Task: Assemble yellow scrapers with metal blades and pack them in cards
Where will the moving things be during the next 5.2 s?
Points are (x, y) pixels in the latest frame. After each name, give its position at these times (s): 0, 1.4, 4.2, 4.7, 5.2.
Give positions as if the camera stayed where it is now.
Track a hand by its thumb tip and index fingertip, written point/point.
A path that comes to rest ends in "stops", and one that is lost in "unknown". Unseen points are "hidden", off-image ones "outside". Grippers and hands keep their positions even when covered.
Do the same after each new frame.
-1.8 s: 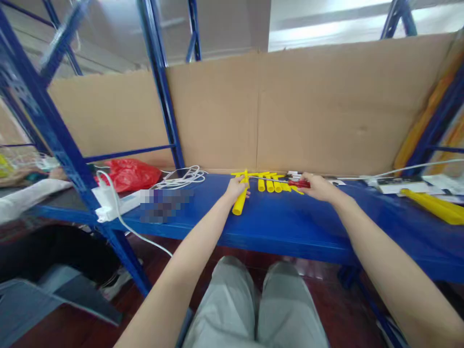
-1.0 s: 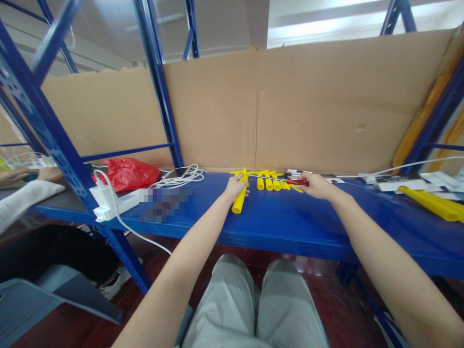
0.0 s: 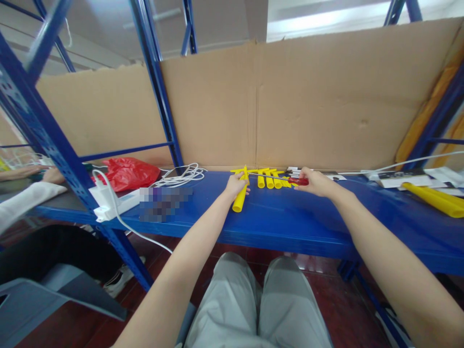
yellow scraper: (241, 192) (245, 188) (264, 190) stops
red-handled screwdriver: (295, 181) (304, 177) (327, 191) stops
black and white packaging card: (336, 177) (336, 177) (336, 177) (322, 176) (328, 152)
left hand: (247, 181)/(246, 173) (255, 181)/(253, 165) (245, 178)/(249, 163) (247, 178)/(252, 165) (248, 178)/(254, 167)
right hand: (295, 187)/(298, 180) (302, 180)/(301, 180) unknown

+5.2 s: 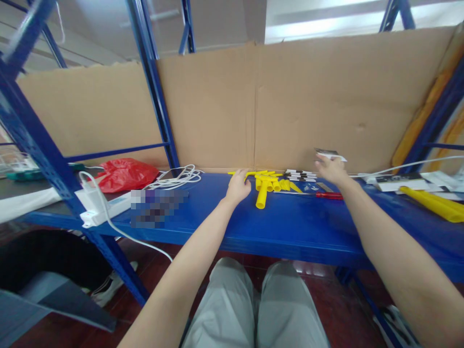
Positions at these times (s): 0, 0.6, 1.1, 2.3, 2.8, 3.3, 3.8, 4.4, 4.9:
yellow scraper: (262, 192) (262, 192) (262, 192) (262, 192) (262, 189) (242, 175) (237, 173) (246, 176) (258, 186)
black and white packaging card: (331, 156) (272, 166) (264, 174) (280, 166) (281, 164) (279, 171) (274, 184) (271, 183) (268, 186)
left hand: (246, 181)/(253, 169) (263, 175)/(267, 176) (249, 173)/(249, 176) (269, 193)/(263, 188) (268, 192)/(267, 186) (247, 174)/(248, 174) (246, 168)/(244, 176) (248, 169)/(252, 170) (254, 172)/(258, 171)
right hand: (314, 165)/(316, 155) (270, 192)/(256, 176) (277, 184)/(271, 181) (284, 174)/(284, 178) (284, 174)/(282, 178) (284, 170)/(284, 173) (278, 178)/(280, 181) (277, 181)/(278, 184) (274, 184)/(277, 185)

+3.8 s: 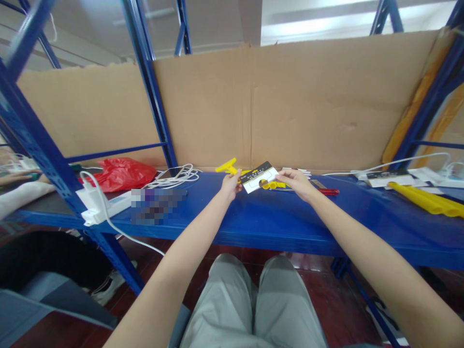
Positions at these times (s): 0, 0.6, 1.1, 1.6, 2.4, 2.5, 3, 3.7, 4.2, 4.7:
yellow scraper: (233, 171) (242, 174) (254, 184) (257, 187) (260, 189) (261, 187) (263, 191) (265, 194) stops
black and white packaging card: (259, 177) (255, 175) (253, 178) (252, 181) (249, 173) (248, 171) (251, 171) (251, 169) (251, 175) (248, 178)
left hand: (243, 167)/(241, 174) (244, 167)/(248, 168) (250, 170)/(254, 169) (246, 169)/(249, 169) (244, 170)/(244, 169) (244, 170)/(245, 169) (233, 164)/(244, 170) (246, 168)/(246, 170) (245, 175)/(240, 169) (243, 177)/(238, 170)
right hand: (273, 176)/(275, 179) (271, 178)/(273, 181) (269, 181)/(272, 182) (269, 182)/(272, 184) (261, 172)/(265, 176) (260, 169)/(264, 173) (263, 170)/(267, 174) (263, 171)/(266, 174) (264, 173)/(266, 174) (257, 178)/(260, 177)

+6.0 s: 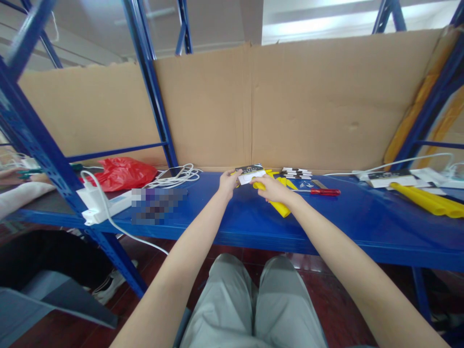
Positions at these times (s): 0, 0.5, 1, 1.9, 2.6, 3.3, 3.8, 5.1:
yellow scraper: (274, 200) (316, 170) (394, 200) (411, 196) (406, 197) stops
black and white packaging card: (250, 174) (306, 140) (377, 177) (377, 180) stops
yellow scraper handle: hidden hidden hidden hidden (233, 174) (233, 174) (230, 175) (273, 169)
left hand: (242, 169)/(237, 168) (242, 171)/(237, 169) (247, 179)/(244, 171) (246, 179)/(252, 174) (236, 181)/(241, 180) (233, 189)/(234, 182) (229, 183)/(232, 181) (253, 171)/(258, 170)
right hand: (259, 190)/(249, 184) (305, 159)/(299, 150) (380, 184)/(379, 179) (384, 181)/(376, 184) (376, 173)/(380, 168) (311, 169)/(308, 163) (309, 171)/(306, 167) (298, 166)/(290, 171)

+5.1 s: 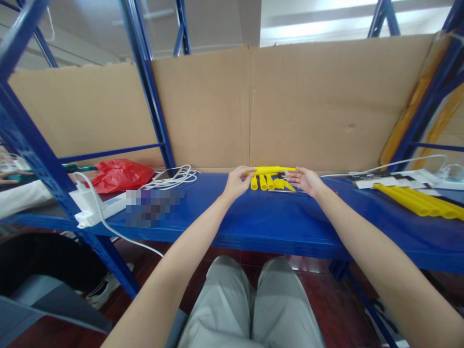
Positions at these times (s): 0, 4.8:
yellow scraper handle: (271, 170) (258, 189)
left hand: (251, 173)/(256, 171) (256, 193)/(265, 186)
right hand: (296, 168)/(288, 172) (298, 169)/(300, 176)

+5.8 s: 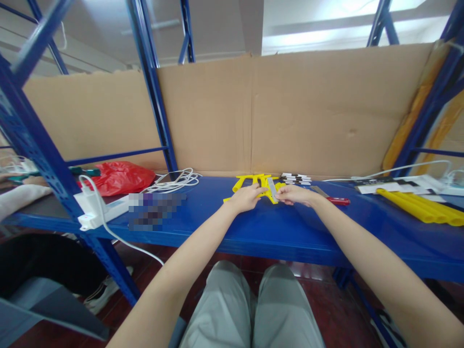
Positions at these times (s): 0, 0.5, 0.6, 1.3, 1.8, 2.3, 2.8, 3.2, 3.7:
left hand: (258, 198)/(267, 190) (256, 198)/(272, 194) (255, 197)/(273, 194) (262, 198)/(275, 194) (264, 200)/(274, 194) (262, 199)/(274, 194) (266, 198)/(276, 192) (264, 196)/(272, 191) (263, 198)/(271, 193)
right hand: (273, 199)/(280, 201) (275, 204)/(280, 205) (277, 204)/(280, 206) (274, 202)/(280, 204) (272, 203)/(281, 205) (271, 188)/(277, 195) (269, 184)/(274, 188) (294, 182)/(293, 188) (289, 192)/(292, 193)

